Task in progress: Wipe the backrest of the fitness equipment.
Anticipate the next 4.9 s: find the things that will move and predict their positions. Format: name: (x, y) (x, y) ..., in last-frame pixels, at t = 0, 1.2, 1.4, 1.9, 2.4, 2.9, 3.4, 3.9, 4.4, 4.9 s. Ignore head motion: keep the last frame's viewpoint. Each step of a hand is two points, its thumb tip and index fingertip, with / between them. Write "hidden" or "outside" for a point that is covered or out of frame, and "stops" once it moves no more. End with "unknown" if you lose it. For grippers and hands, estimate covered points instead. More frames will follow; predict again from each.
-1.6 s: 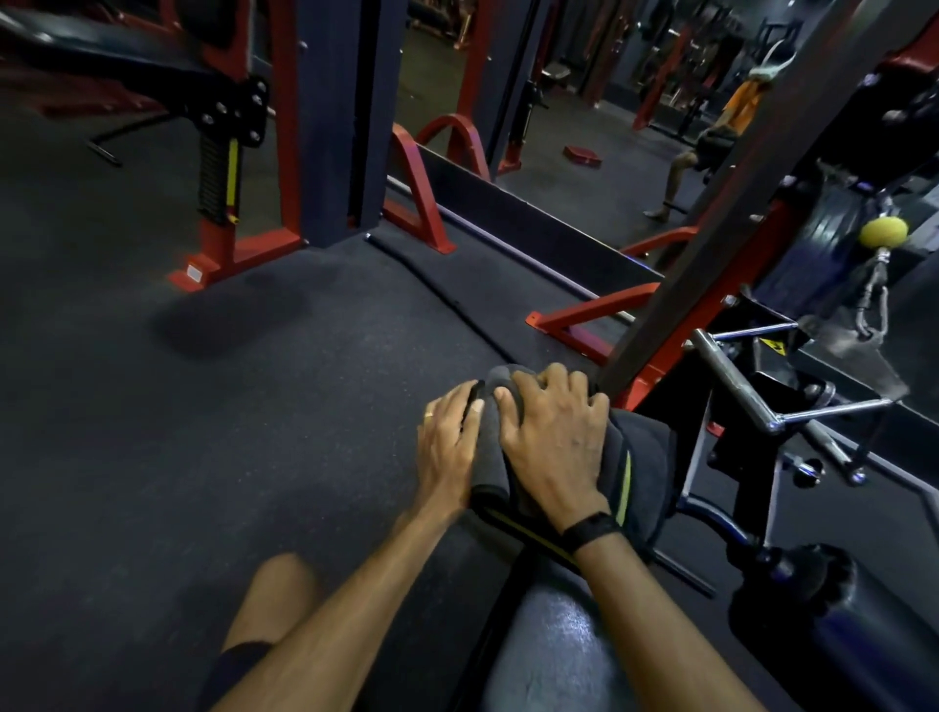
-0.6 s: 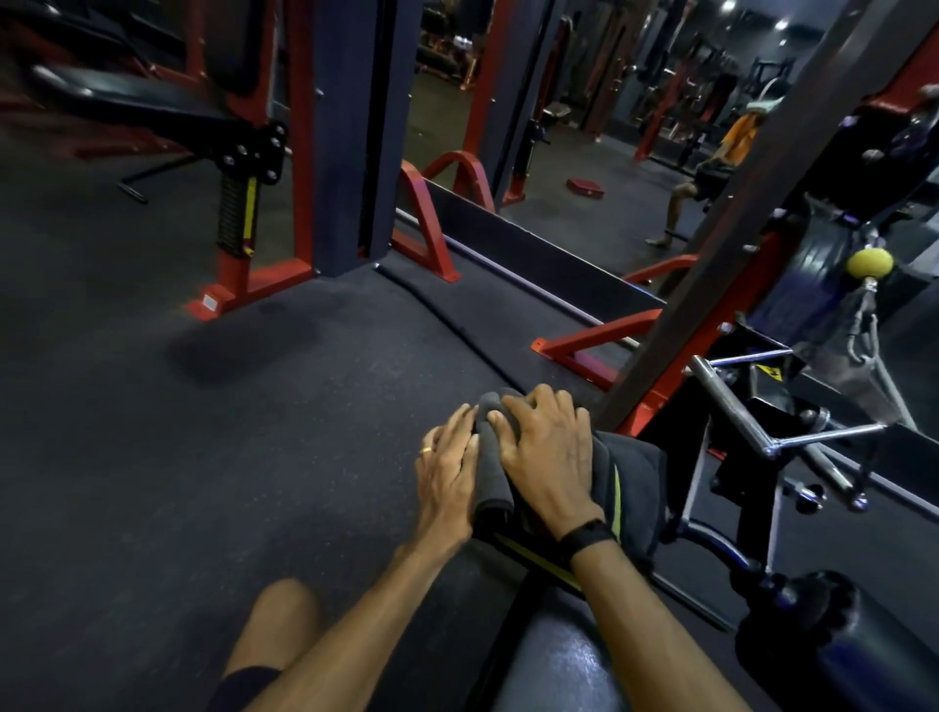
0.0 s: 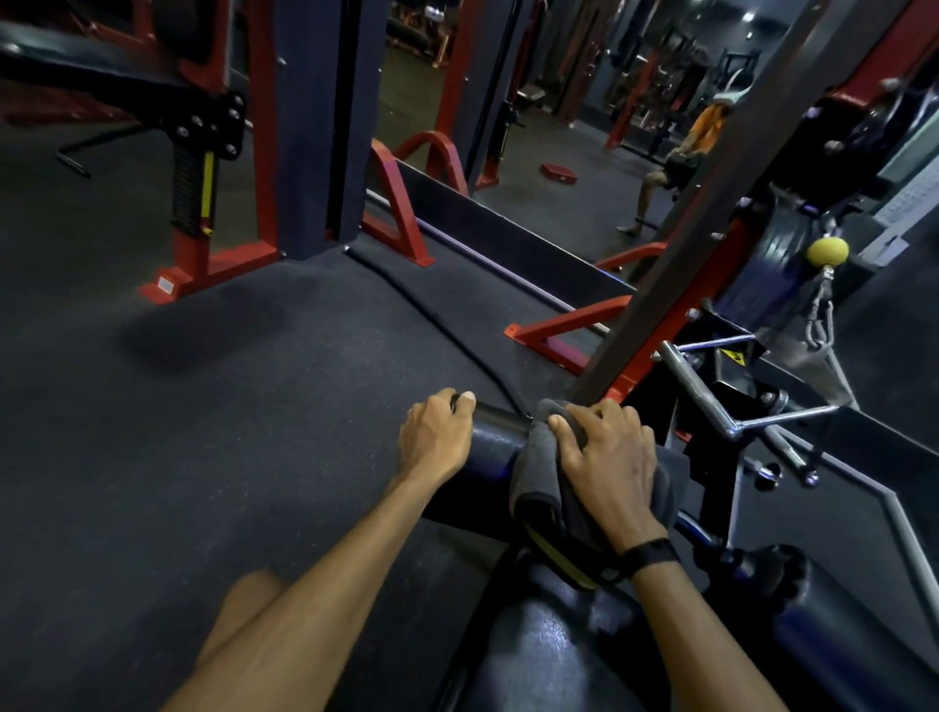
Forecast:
dark gray towel with yellow trim: (590, 487) (538, 467) (531, 463) (577, 479) (526, 455) (590, 476) (533, 459) (581, 475) (530, 461) (573, 478)
left hand: (465, 390)/(464, 412) (459, 398)/(461, 395) (455, 404)/(460, 390) (459, 381)/(458, 409) (454, 399)/(466, 396) (465, 377)/(457, 401) (459, 403)/(461, 382) (467, 373)/(463, 400) (453, 409)/(449, 387) (451, 405)/(430, 372)
right hand: (559, 421)/(569, 422) (499, 394)/(500, 394) (488, 395)/(486, 388) (557, 429)/(571, 409) (479, 388)/(480, 381) (575, 419)/(578, 423) (489, 389)/(489, 382) (567, 414)/(569, 413) (489, 400)/(494, 402) (545, 416)/(550, 415)

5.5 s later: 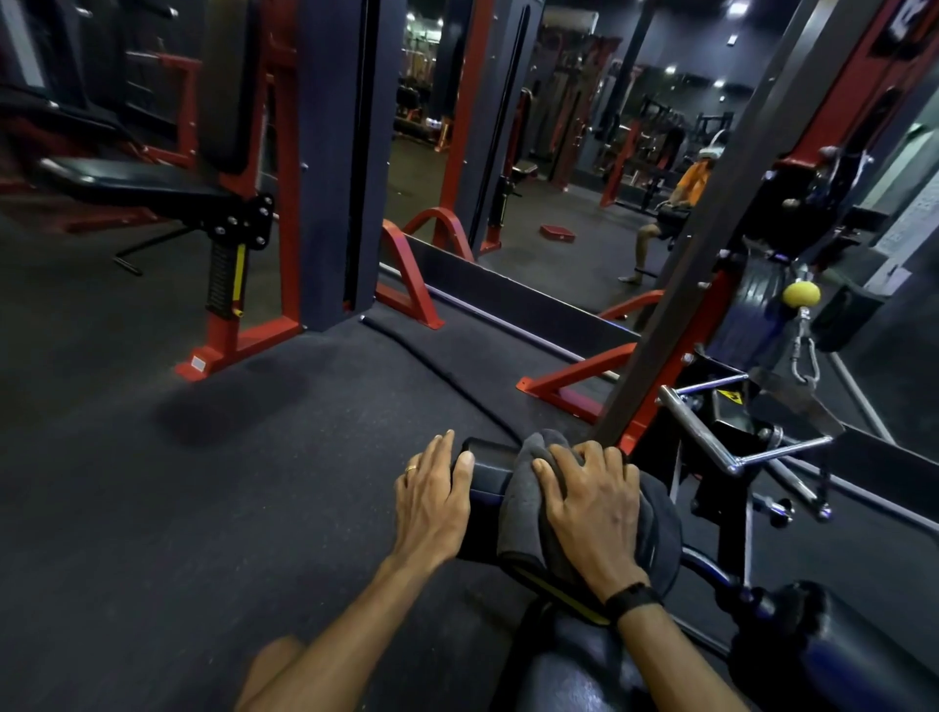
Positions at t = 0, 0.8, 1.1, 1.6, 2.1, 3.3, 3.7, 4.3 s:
dark gray towel with yellow trim: (580, 523) (586, 530) (634, 550) (848, 676) (923, 680) (770, 466) (855, 529) outside
left hand: (463, 453)/(449, 427) (473, 447)/(457, 418) (564, 466)/(535, 421) (822, 557)/(785, 529) (912, 535)/(919, 569) (773, 391)/(803, 375) (794, 419)/(789, 400) outside
right hand: (545, 462)/(557, 464) (556, 466)/(569, 473) (642, 489)/(654, 500) (898, 590)/(891, 594) outside (827, 497)/(842, 452) outside outside

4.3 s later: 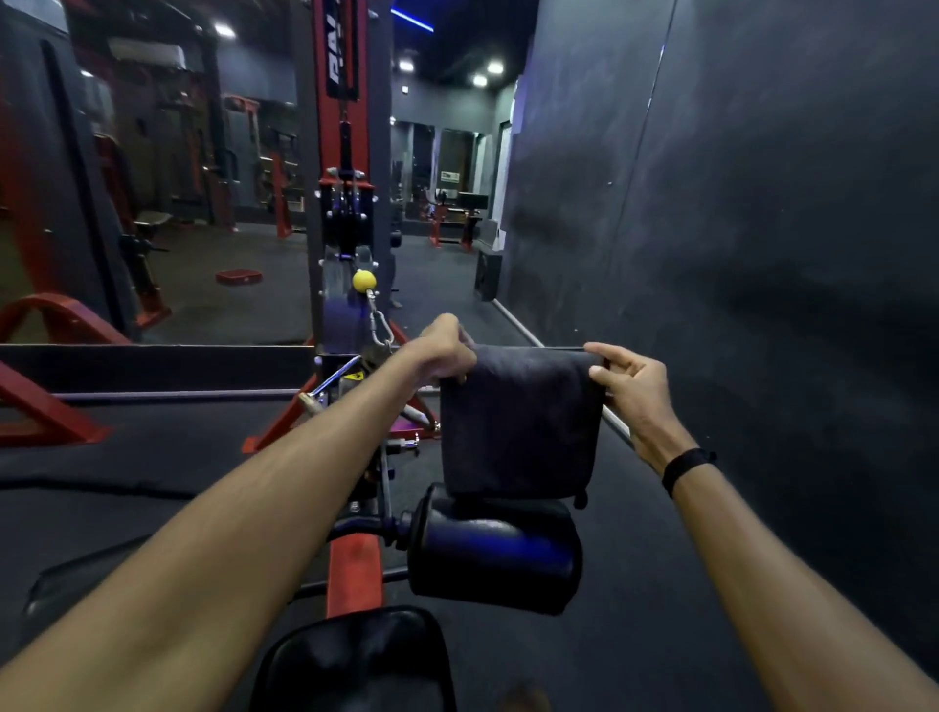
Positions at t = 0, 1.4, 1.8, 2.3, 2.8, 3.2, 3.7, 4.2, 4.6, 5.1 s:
dark gray towel with yellow trim: (521, 421) (504, 524) (507, 531) (539, 525) (544, 526) (544, 526) (544, 527) (540, 524) (505, 521) (551, 528)
left hand: (459, 373)/(471, 366) (411, 490)/(433, 480) (421, 489)/(424, 465) (430, 465)/(435, 473) (436, 487)/(431, 476) (436, 489)/(431, 479) (435, 490)/(432, 480) (436, 492)/(433, 480) (433, 504)/(427, 482) (434, 503)/(431, 482)
right hand: (593, 375)/(585, 349) (440, 557)/(454, 482) (456, 526)/(477, 481) (499, 503)/(520, 499) (507, 502)/(529, 497) (508, 503)/(530, 496) (507, 502)/(529, 496) (500, 500)/(524, 501) (456, 497)/(479, 496) (514, 501)/(536, 500)

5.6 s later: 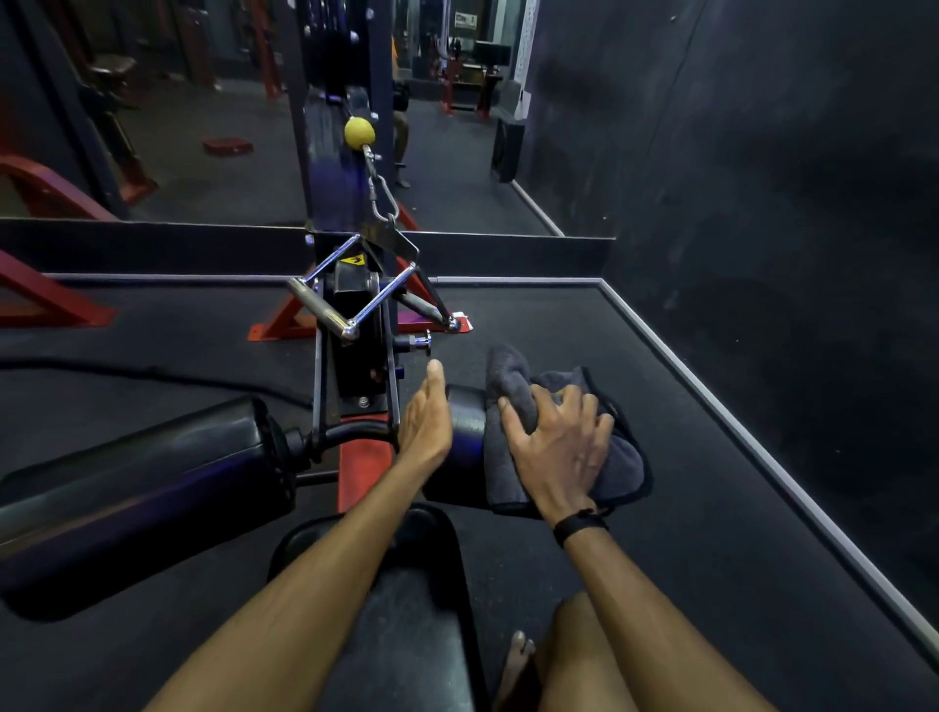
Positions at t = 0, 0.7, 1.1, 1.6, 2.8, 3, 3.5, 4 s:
dark gray towel with yellow trim: (560, 436) (588, 441) (532, 428) (591, 440) (561, 440) (521, 439) (597, 452) (521, 436)
left hand: (432, 364)/(441, 378) (454, 392)/(450, 392) (448, 413)/(440, 387) (456, 382)/(448, 392) (450, 422)/(445, 396) (438, 449)/(434, 410) (451, 401)/(442, 386) (441, 448)/(436, 414)
right hand: (509, 405)/(535, 412) (542, 412)/(567, 415) (479, 400)/(505, 403) (549, 412)/(572, 415) (510, 415)/(534, 418) (460, 411)/(485, 413) (555, 423)/(575, 423) (463, 408)/(487, 411)

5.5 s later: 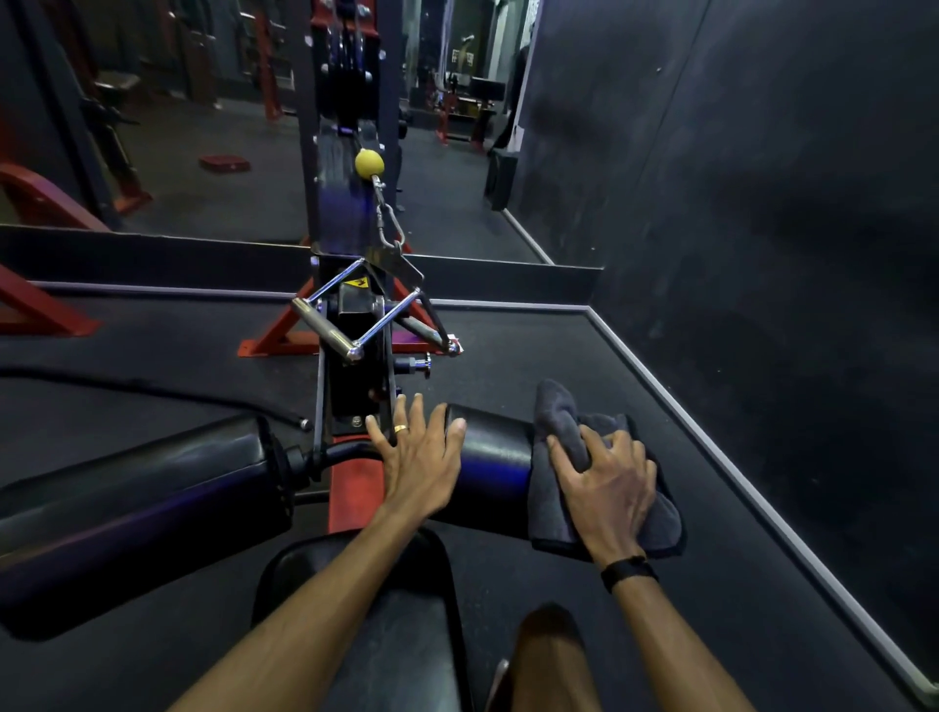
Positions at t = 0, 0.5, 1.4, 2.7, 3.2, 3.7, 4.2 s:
dark gray towel with yellow trim: (596, 474) (521, 453) (527, 454) (534, 457) (572, 469) (551, 462) (545, 453)
left hand: (458, 417)/(443, 402) (442, 461)/(438, 421) (450, 456)/(438, 431) (443, 450)/(441, 419) (452, 424)/(442, 406) (447, 431)/(440, 407) (456, 434)/(445, 408)
right hand: (558, 443)/(576, 448) (467, 426)/(490, 429) (480, 431)/(503, 433) (484, 432)/(506, 436) (533, 436)/(554, 443) (504, 433)/(527, 437) (495, 419)/(517, 429)

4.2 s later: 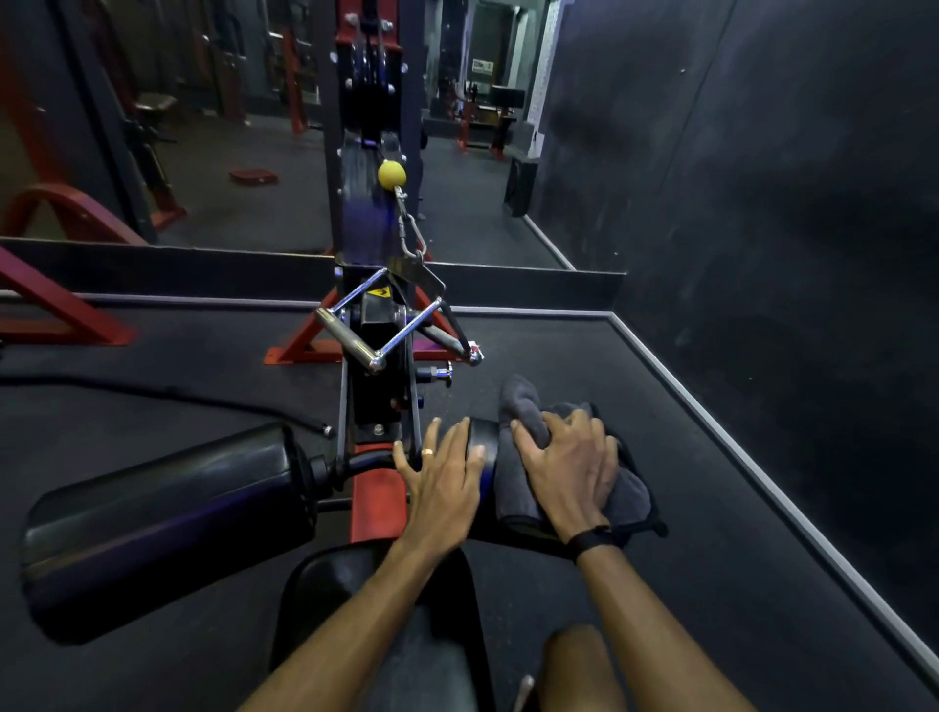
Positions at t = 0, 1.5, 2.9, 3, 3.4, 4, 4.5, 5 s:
dark gray towel with yellow trim: (569, 464) (635, 493) (540, 471) (549, 473) (621, 490) (543, 472) (454, 503) (389, 465)
left hand: (478, 444)/(466, 417) (483, 420)/(468, 410) (453, 480)/(461, 434) (462, 463)/(463, 428) (483, 436)/(464, 415) (453, 482)/(461, 453) (369, 487)/(372, 458) (308, 460)/(319, 464)
right hand: (517, 429)/(540, 439) (603, 444)/(621, 455) (484, 435)/(506, 442) (498, 440)/(519, 443) (587, 446)/(604, 455) (487, 447)/(510, 451) (409, 478)/(436, 480) (354, 438)/(385, 443)

